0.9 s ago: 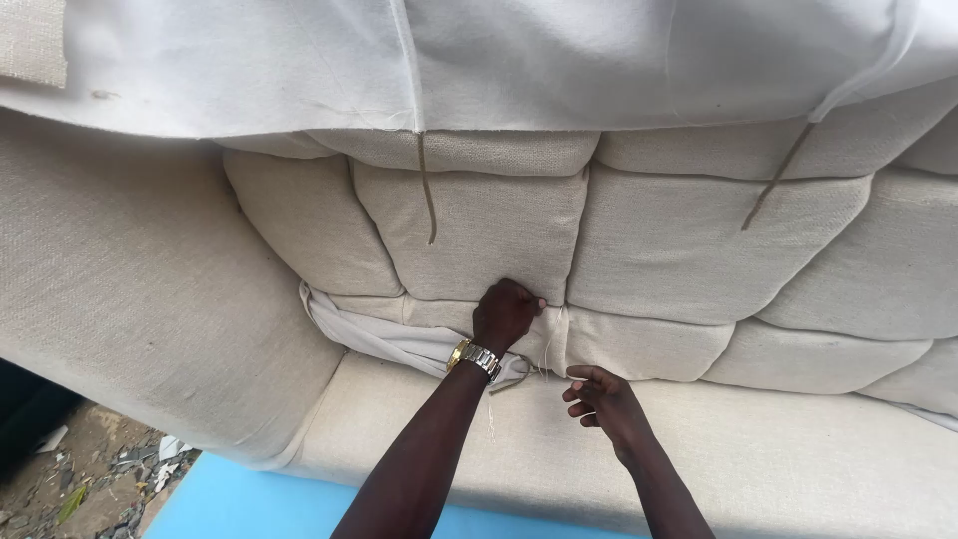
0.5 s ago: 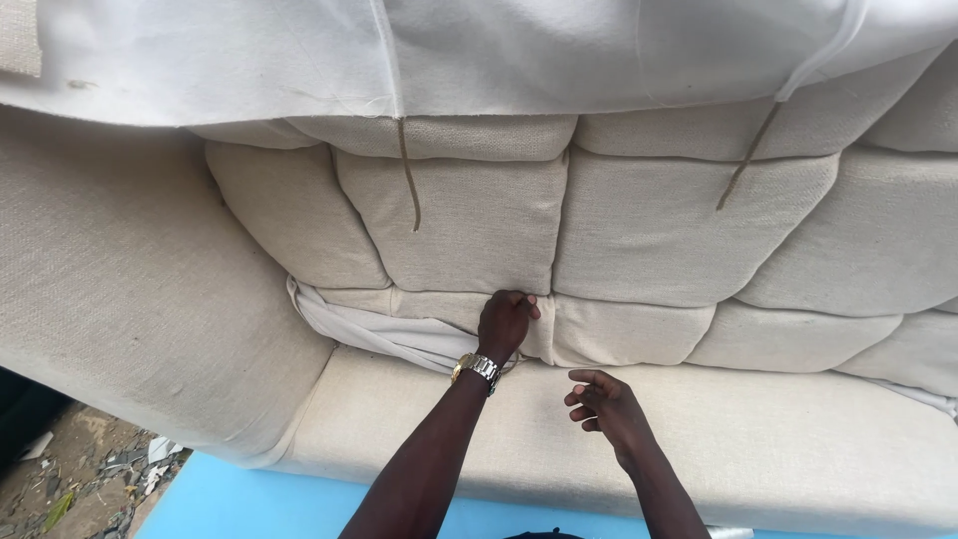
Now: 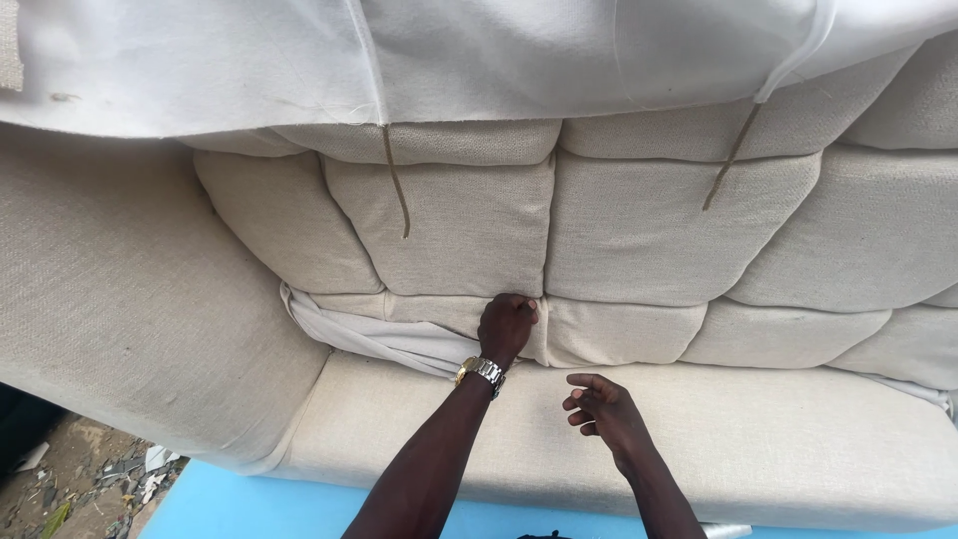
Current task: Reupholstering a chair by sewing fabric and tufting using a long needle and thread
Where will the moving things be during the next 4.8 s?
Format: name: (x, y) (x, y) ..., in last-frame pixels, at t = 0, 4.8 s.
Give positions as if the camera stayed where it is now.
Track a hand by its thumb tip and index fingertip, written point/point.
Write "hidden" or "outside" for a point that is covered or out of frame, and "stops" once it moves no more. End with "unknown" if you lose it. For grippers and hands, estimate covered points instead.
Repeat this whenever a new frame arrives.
left hand: (531, 304)/(536, 323) (526, 520)/(493, 475)
right hand: (575, 392)/(566, 383) outside/(696, 504)

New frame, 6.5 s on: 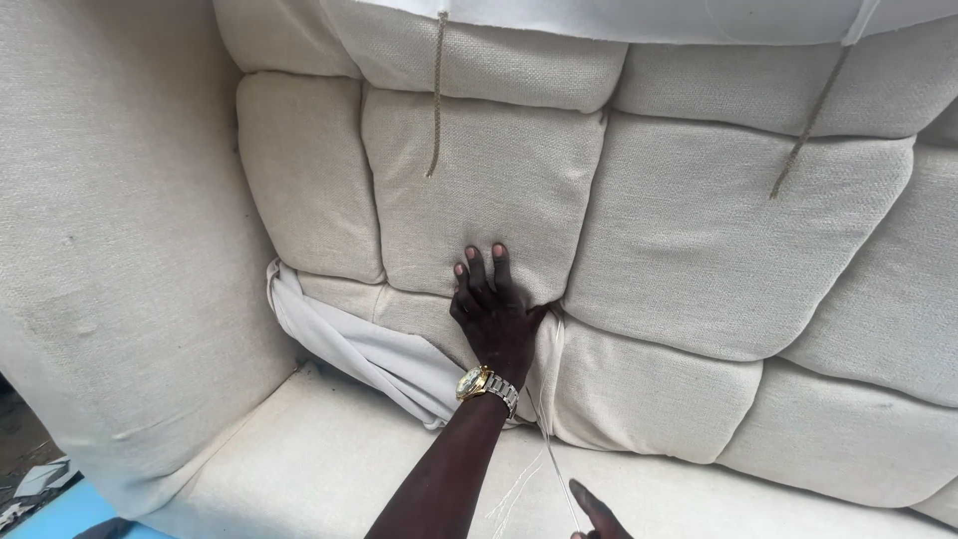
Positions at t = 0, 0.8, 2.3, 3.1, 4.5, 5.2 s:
long metal upholstery needle: (566, 494) (582, 406) (595, 415) (586, 425) (565, 394) (547, 390)
left hand: (553, 298)/(496, 251) (548, 310)/(506, 265) (536, 363)/(568, 324) (537, 361)/(565, 327) (541, 364)/(558, 339) (541, 356)/(556, 337)
right hand: (573, 535)/(571, 483) (586, 437)/(581, 392) (603, 432)/(589, 391) (588, 438)/(584, 395) (567, 369)/(555, 357) (559, 342)/(547, 354)

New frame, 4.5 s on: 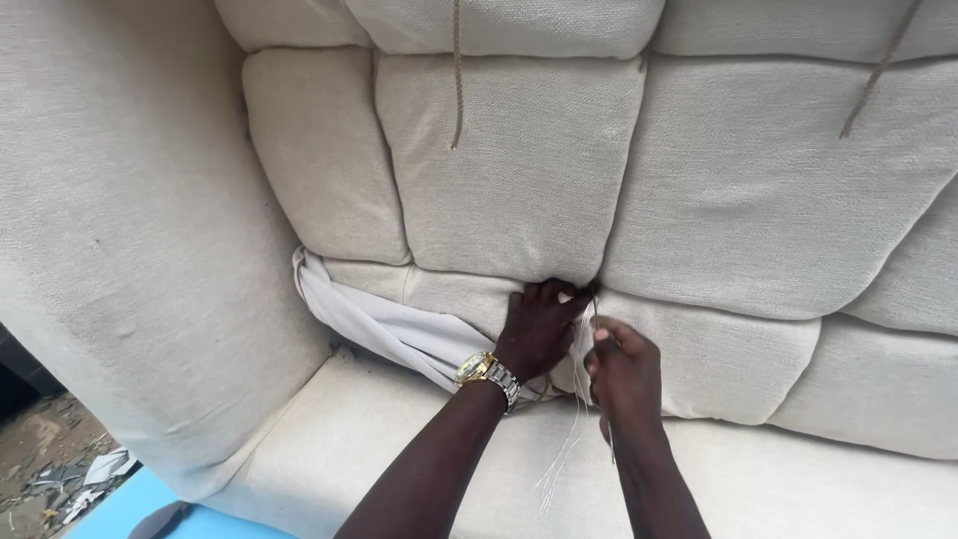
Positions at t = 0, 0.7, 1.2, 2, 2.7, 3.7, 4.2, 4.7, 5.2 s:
long metal upholstery needle: (600, 359) (580, 357) (598, 383) (605, 382) (588, 346) hidden hidden (623, 335) (593, 378)
right hand: (601, 334)/(587, 323) (590, 306)/(578, 320) (600, 379)/(601, 349) (612, 417)/(606, 369) (580, 297)/(585, 285) (601, 306)/(598, 303) (611, 263)/(617, 282) (614, 299)/(599, 288) (590, 356)/(596, 325)

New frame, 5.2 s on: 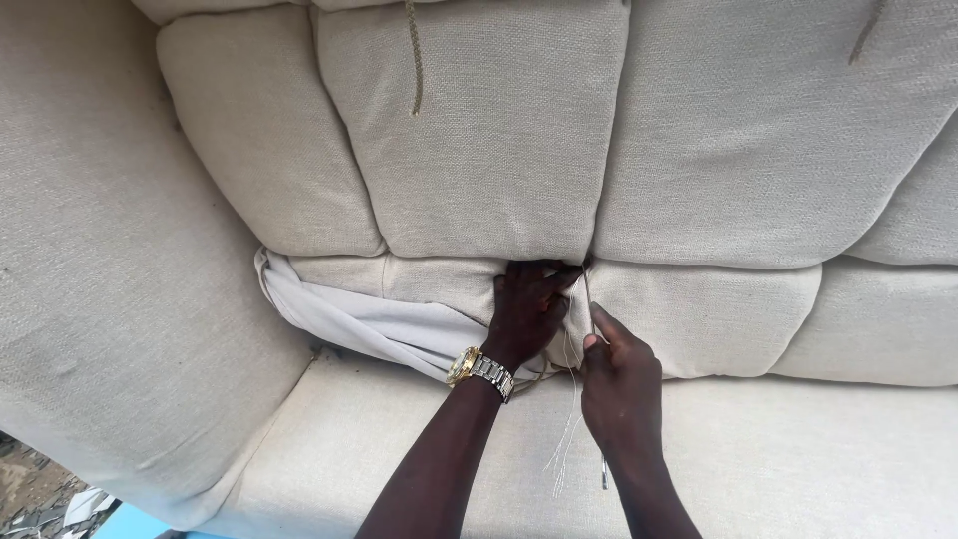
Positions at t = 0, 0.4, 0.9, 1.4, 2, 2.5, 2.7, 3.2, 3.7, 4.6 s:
long metal upholstery needle: (594, 359) (626, 363) (637, 337) (623, 344) (614, 363) (525, 326) (531, 302) (625, 373) (623, 380) (619, 393)
left hand: (564, 298)/(583, 269) (567, 301)/(586, 264) (571, 299)/(586, 271) (572, 299)/(581, 276) (565, 301)/(582, 273) (557, 304)/(571, 280) (546, 304)/(549, 283) (570, 298)/(582, 280) (562, 295)/(588, 255) (564, 303)/(583, 272)
right hand: (590, 338)/(591, 303) (607, 335)/(598, 302) (629, 325)/(618, 296) (616, 324)/(598, 324) (605, 328)/(588, 332) (544, 290)/(533, 284) (567, 267)/(546, 262) (623, 334)/(614, 307) (645, 271)/(600, 252) (630, 444)/(624, 401)

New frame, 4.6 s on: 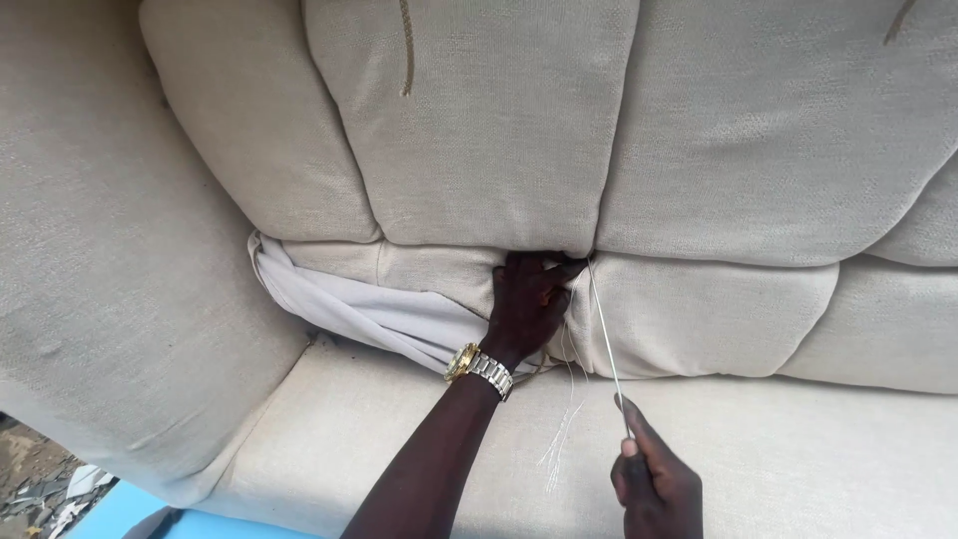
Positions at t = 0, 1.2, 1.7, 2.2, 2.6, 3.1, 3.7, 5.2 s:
long metal upholstery needle: (618, 389) (596, 322) (606, 324) (593, 278) (596, 276) (598, 274) hidden hidden
white tufting thread: (573, 386) (573, 386) (573, 386) (573, 386) (573, 386) (566, 328) (606, 305) (607, 296)
left hand: (565, 293)/(586, 262) (566, 295)/(581, 268) (569, 292)/(590, 267) (566, 292)/(570, 281) (572, 294)/(590, 261) (569, 290)/(586, 262) (648, 291)/(649, 291) (606, 318)/(606, 322)
right hand: (628, 443)/(624, 398) (594, 258)/(579, 244) (603, 302)/(583, 300) (590, 244)/(574, 255) (592, 252)/(583, 260) (562, 301)/(577, 309) (657, 306)/(642, 349) (621, 311)/(614, 292)

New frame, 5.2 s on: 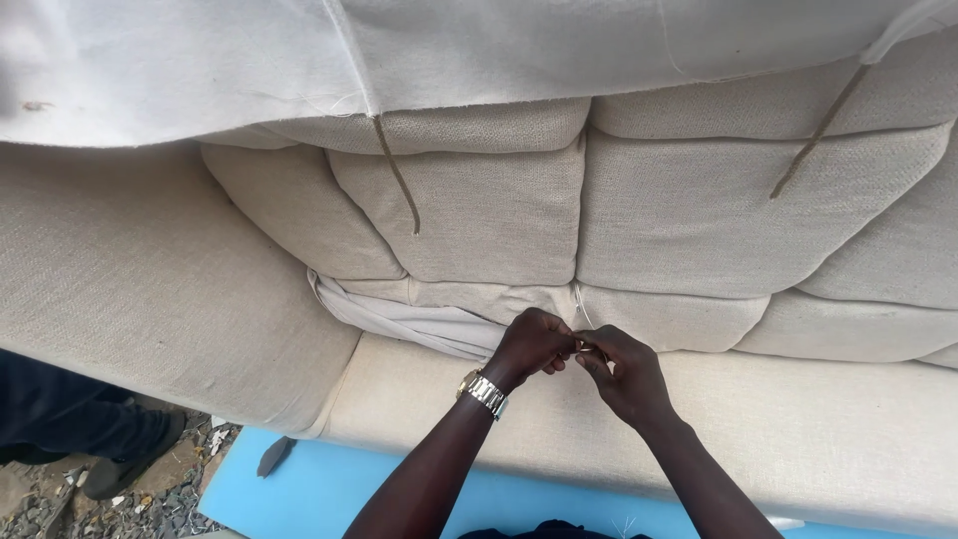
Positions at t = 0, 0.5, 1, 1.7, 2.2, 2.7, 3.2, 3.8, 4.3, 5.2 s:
white tufting thread: (584, 311) (575, 310) (576, 302) (576, 304) (578, 304) (589, 350) (573, 300) (571, 299) (571, 313) (579, 332)
left hand: (573, 348)/(575, 347) (577, 330)/(576, 328) (567, 311)/(571, 303) (568, 313)/(573, 305) (585, 317)/(589, 318) (580, 315)/(575, 321) (566, 306)/(569, 294) (567, 306)/(576, 300) (569, 304)/(576, 303) (565, 311)/(570, 314)
right hand: (580, 352)/(576, 336) (584, 318)/(584, 323) (584, 307)/(580, 312) (581, 310)/(580, 311) (584, 321)/(581, 322) (579, 326)/(577, 321) (577, 312)/(577, 311) stops

